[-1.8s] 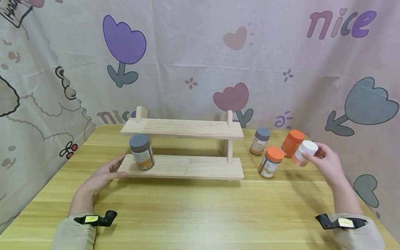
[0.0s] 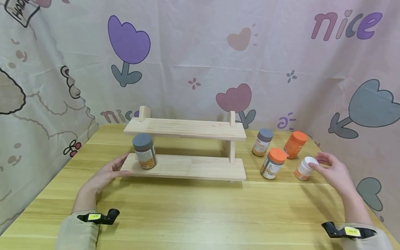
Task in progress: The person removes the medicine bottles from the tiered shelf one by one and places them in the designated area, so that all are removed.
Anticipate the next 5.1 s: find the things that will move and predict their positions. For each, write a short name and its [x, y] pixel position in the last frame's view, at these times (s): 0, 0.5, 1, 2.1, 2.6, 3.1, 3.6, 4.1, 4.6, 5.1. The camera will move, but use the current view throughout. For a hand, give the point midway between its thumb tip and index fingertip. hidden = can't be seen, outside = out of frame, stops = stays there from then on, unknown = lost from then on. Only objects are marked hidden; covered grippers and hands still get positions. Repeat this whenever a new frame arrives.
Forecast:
large gray-capped medicine bottle: [145, 151] [145, 151] [145, 151] [145, 151] [145, 151] [145, 151] [145, 152] [147, 155] [153, 159] [167, 160]
right hand: [314, 159] [302, 146] [265, 134] [185, 141] [152, 147] [139, 149] [134, 146] [138, 150] [144, 153] [160, 155]

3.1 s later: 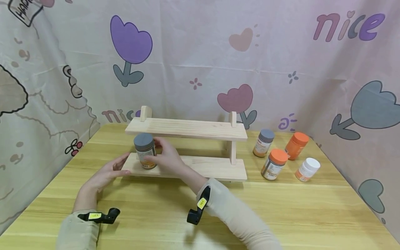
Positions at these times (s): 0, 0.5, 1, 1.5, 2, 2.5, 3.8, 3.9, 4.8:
large gray-capped medicine bottle: [146, 151] [146, 152] [148, 155] [154, 159] [168, 160] [188, 163] [259, 143] [265, 140] [322, 133]
right hand: [140, 149] [136, 146] [139, 150] [145, 152] [161, 155] [181, 158] [258, 135] [267, 132] [327, 125]

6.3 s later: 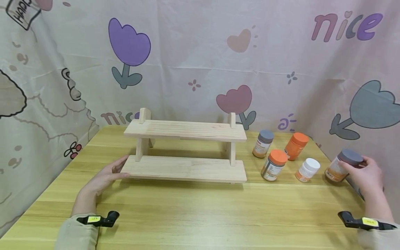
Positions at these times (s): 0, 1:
right hand: [353, 162] [346, 166]

